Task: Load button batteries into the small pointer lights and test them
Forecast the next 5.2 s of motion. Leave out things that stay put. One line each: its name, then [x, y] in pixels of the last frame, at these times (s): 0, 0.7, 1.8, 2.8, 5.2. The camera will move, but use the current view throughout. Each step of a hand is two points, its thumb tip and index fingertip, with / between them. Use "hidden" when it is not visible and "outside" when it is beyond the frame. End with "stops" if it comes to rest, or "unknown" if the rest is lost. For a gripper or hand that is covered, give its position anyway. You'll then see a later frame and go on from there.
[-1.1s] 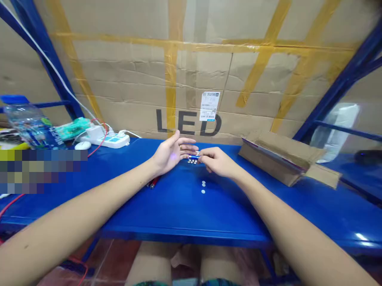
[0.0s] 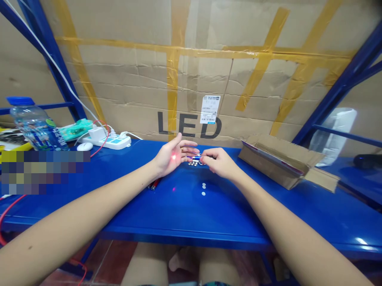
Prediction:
blue pointer light: [198, 158] [198, 158] [196, 149] stops
red pointer light: [156, 184] [156, 184] [156, 184] [157, 182] [202, 169]
left hand: [182, 131]/[198, 145] [182, 131]/[198, 145] [192, 148]/[195, 148] [163, 167]/[165, 168] [201, 162]/[202, 164]
right hand: [202, 159]/[204, 166] [201, 158]/[203, 166] [206, 149]/[199, 151] [161, 185]/[153, 178] [204, 169]/[199, 169]

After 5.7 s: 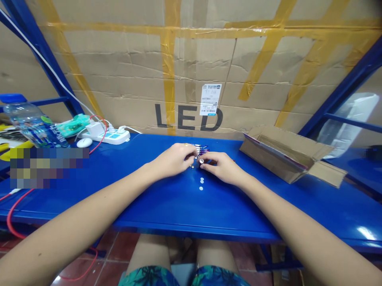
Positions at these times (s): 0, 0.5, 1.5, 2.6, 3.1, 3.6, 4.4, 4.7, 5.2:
red pointer light: [201, 164] [202, 163] [202, 161] [200, 160] [175, 139] [183, 143] [187, 151] [194, 153] [191, 155]
small silver end cap: hidden hidden hidden hidden hidden [197, 142] [194, 149] [194, 152] [195, 156]
right hand: [201, 165]/[197, 164] [201, 165]/[196, 164] [202, 164]/[199, 164] [200, 163]/[197, 165] [174, 162]/[174, 164] [196, 144]/[195, 147] [196, 149]/[196, 156] [197, 152]/[197, 161] [199, 157]/[198, 165]

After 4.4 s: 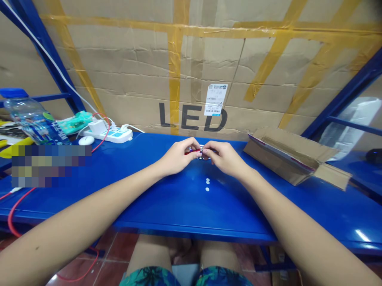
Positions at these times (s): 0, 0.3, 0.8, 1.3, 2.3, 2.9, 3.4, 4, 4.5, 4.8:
red pointer light: [192, 151] [199, 154] [196, 156] [202, 158] [204, 159] [204, 157] [203, 160] [203, 156] [201, 157] [196, 152]
left hand: [202, 153]/[200, 151] [199, 149]/[199, 159] [202, 157]/[202, 162] [202, 159]/[202, 161] [202, 161]/[201, 163] [202, 155]/[202, 161] [203, 161]/[202, 164] [203, 155]/[203, 159] [200, 158]/[201, 163] [202, 153]/[202, 156]
right hand: [204, 150]/[204, 156] [206, 153]/[205, 162] [206, 158]/[205, 166] [207, 160]/[210, 167] [205, 161]/[206, 167] [209, 158]/[215, 164] [206, 160]/[210, 167] [207, 157]/[210, 165] [204, 159]/[210, 166] [227, 152]/[226, 153]

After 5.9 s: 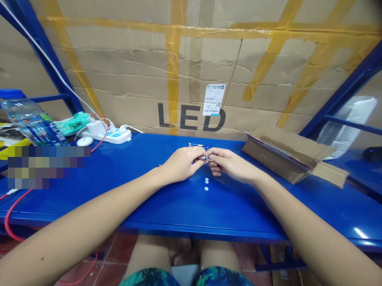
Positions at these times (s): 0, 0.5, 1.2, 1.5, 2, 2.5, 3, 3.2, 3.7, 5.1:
red pointer light: [199, 158] [200, 156] [203, 154] [198, 149] [205, 155] stops
small carabiner clip: [209, 159] [209, 156] [209, 153] [211, 153] hidden hidden hidden hidden hidden [217, 156]
left hand: [204, 160]/[206, 162] [206, 159]/[203, 158] [204, 157]/[203, 157] [196, 150]/[197, 149] [206, 147]/[206, 148] [180, 122]/[202, 136] [180, 123]/[201, 138] [181, 124]/[202, 138] [179, 121]/[201, 137] [179, 121]/[201, 137]
right hand: [208, 156]/[207, 160] [210, 155]/[210, 163] [209, 154]/[204, 161] [215, 152]/[210, 157] [207, 155]/[213, 163] [206, 155]/[205, 161] [205, 157]/[198, 156] [206, 157]/[197, 155] [206, 158]/[197, 157] [209, 155]/[203, 156]

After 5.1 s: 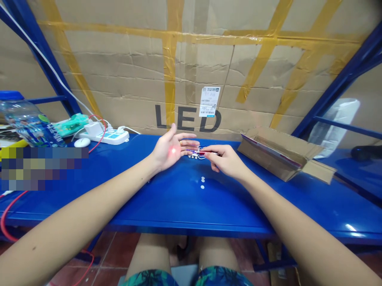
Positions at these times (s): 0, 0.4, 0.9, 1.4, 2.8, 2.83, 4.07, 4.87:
red pointer light: [201, 153] [201, 153] [196, 136] [194, 141] stops
red pointer light: [155, 166] [155, 166] [155, 166] [155, 166] [154, 173] [158, 173] [214, 152] [212, 155]
left hand: [175, 122]/[197, 137] [178, 122]/[198, 137] [194, 136]/[194, 136] [190, 140]/[194, 142] [165, 168]/[164, 168] [168, 168]/[167, 168] [193, 156]/[197, 161] [192, 161]/[192, 165]
right hand: [204, 153]/[199, 155] [203, 153]/[197, 155] [201, 137]/[198, 135] [201, 141]/[196, 144] [214, 145]/[210, 149] [213, 145]/[210, 151] [212, 160]/[212, 159] [211, 164]/[211, 164]

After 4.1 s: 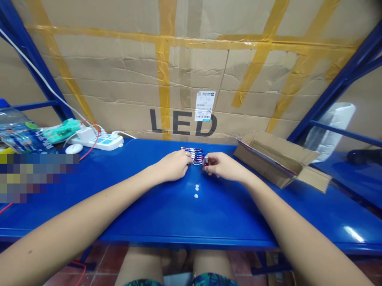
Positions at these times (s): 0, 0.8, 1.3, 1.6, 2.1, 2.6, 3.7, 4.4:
red pointer light: [206, 164] [203, 167] [200, 168] [200, 169] [203, 169] [201, 169] [201, 166] [194, 168]
left hand: [187, 164]/[191, 168] [186, 169]/[186, 173] [196, 166]/[197, 167] [198, 168]/[200, 170] [190, 169]/[190, 173] [197, 165]/[198, 166] [192, 168]/[195, 171] [192, 165]/[195, 167]
right hand: [206, 169]/[206, 168] [204, 173]/[204, 173] [202, 172]/[198, 174] [201, 173]/[198, 174] [205, 171]/[198, 171] [201, 172]/[197, 172] [203, 171]/[201, 173] [194, 173]/[195, 174]

